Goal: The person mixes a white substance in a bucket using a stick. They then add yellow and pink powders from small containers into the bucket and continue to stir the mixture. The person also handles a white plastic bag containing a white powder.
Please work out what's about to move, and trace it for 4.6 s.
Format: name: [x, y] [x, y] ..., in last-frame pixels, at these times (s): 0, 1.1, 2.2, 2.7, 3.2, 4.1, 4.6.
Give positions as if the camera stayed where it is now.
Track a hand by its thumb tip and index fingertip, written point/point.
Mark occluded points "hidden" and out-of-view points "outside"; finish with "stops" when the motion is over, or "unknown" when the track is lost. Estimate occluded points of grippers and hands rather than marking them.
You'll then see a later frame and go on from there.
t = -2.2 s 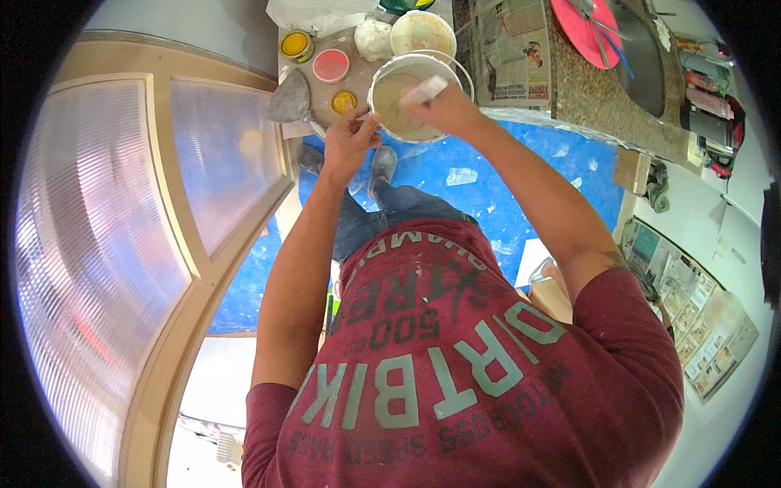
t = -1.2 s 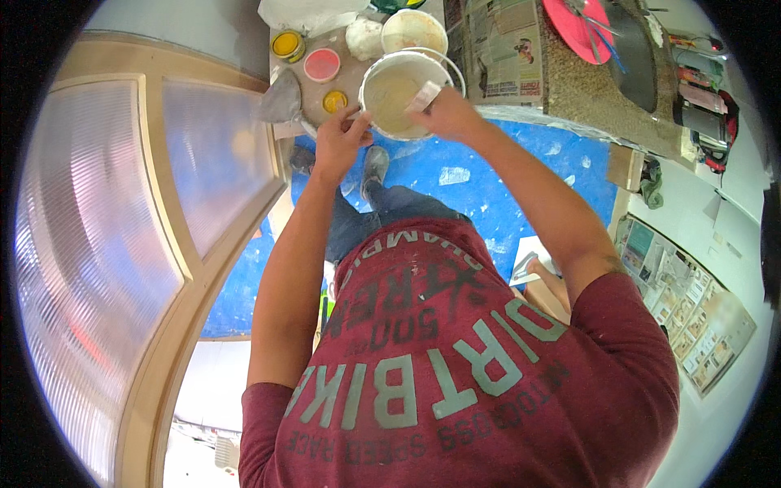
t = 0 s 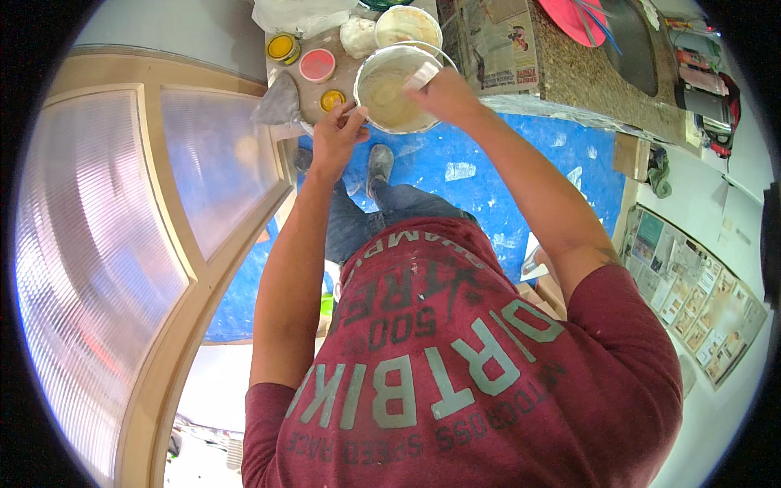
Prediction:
paint-stained wooden stirring stick: [420, 79] [412, 98] [421, 91] [403, 87] [420, 83] [410, 99] [409, 68]
right hand: [398, 94]/[405, 81] [399, 98]/[403, 90] [403, 101]/[404, 87] [387, 98]/[388, 86] [406, 99]/[408, 86] [396, 104]/[399, 94] [393, 88]/[397, 74]

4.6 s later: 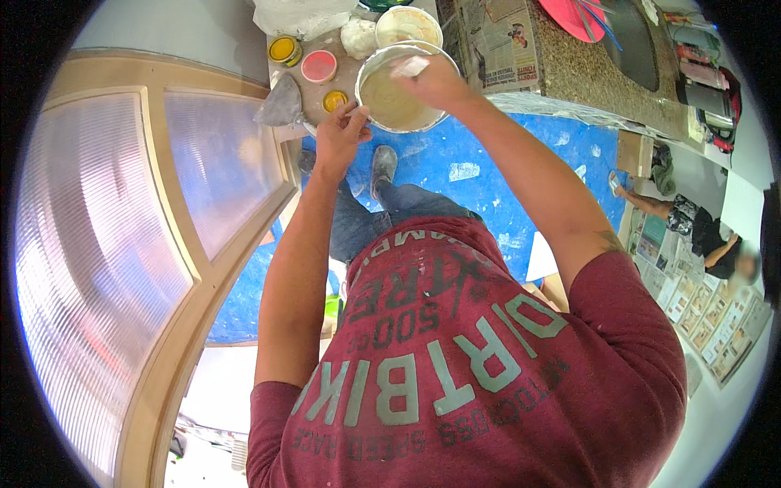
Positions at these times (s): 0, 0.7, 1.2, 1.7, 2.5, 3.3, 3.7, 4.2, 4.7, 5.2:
paint-stained wooden stirring stick: [409, 68] [403, 92] [402, 91] [421, 80] [420, 84] [413, 78] [412, 91] [398, 90] [417, 73] [407, 86]
right hand: [393, 88]/[397, 75] [390, 98]/[394, 84] [392, 101]/[402, 92] [406, 99]/[415, 89] [406, 99]/[414, 91] [398, 103]/[399, 88] [393, 95]/[397, 85] [391, 96]/[394, 84] [396, 88]/[398, 76] [387, 99]/[387, 84]

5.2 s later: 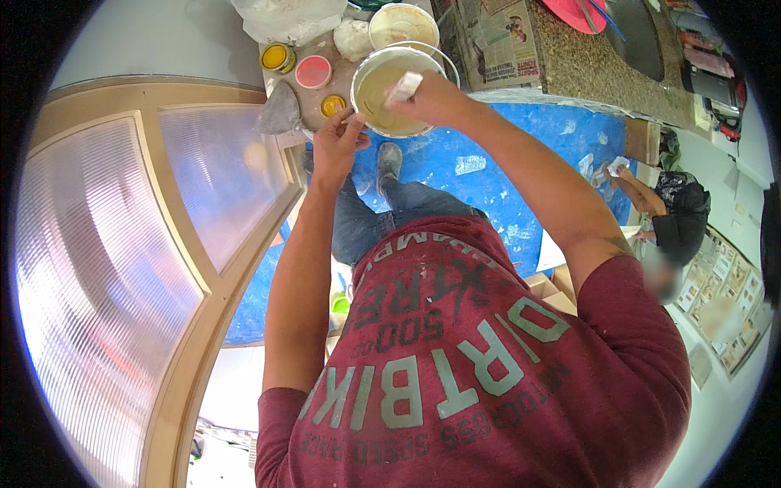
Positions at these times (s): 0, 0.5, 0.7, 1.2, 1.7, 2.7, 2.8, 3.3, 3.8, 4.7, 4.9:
paint-stained wooden stirring stick: [403, 89] [420, 76] [412, 78] [418, 97] [400, 92] [419, 63] [429, 56] [418, 22] stops
white plastic bag of powder: [289, 16] [289, 16] [289, 16] [289, 16] [289, 16] [289, 16] [289, 16] [283, 6] [278, 4] [280, 7] [274, 9]
left hand: [360, 116]/[358, 110] [362, 116]/[359, 111] [363, 115]/[361, 110] [364, 115]/[360, 110] [363, 116]/[360, 112] [305, 93]/[317, 94] [281, 74]/[293, 75] outside/[242, 2] [227, 1]/[236, 5] [232, 2]/[241, 3] [234, 1]/[241, 3]
right hand: [384, 103]/[383, 87] [408, 97]/[416, 85] [397, 98]/[402, 87] [404, 108]/[408, 96] [387, 105]/[390, 92] [402, 84]/[414, 78] [406, 83]/[420, 78] outside [284, 38]/[286, 27] outside outside

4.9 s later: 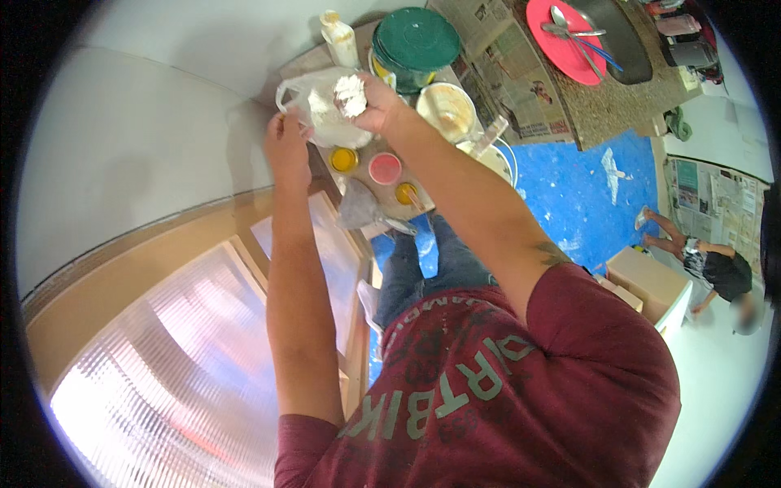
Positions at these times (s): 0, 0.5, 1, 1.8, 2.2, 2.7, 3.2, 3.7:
paint-stained wooden stirring stick: [488, 137] [488, 137] [499, 147] [480, 162] [489, 189] [489, 187] [488, 170] [494, 175]
white plastic bag of powder: [325, 107] [342, 106] stops
left hand: [295, 109]/[300, 110] [325, 144]/[315, 135] [435, 210]/[421, 201] [444, 196]/[427, 185] stops
right hand: [355, 73]/[347, 75] [490, 141]/[477, 144] [479, 165]/[488, 147] [454, 171]/[454, 155] [469, 187]/[463, 174] [467, 184]/[461, 173] [463, 174]/[456, 162] [467, 181]/[460, 169]

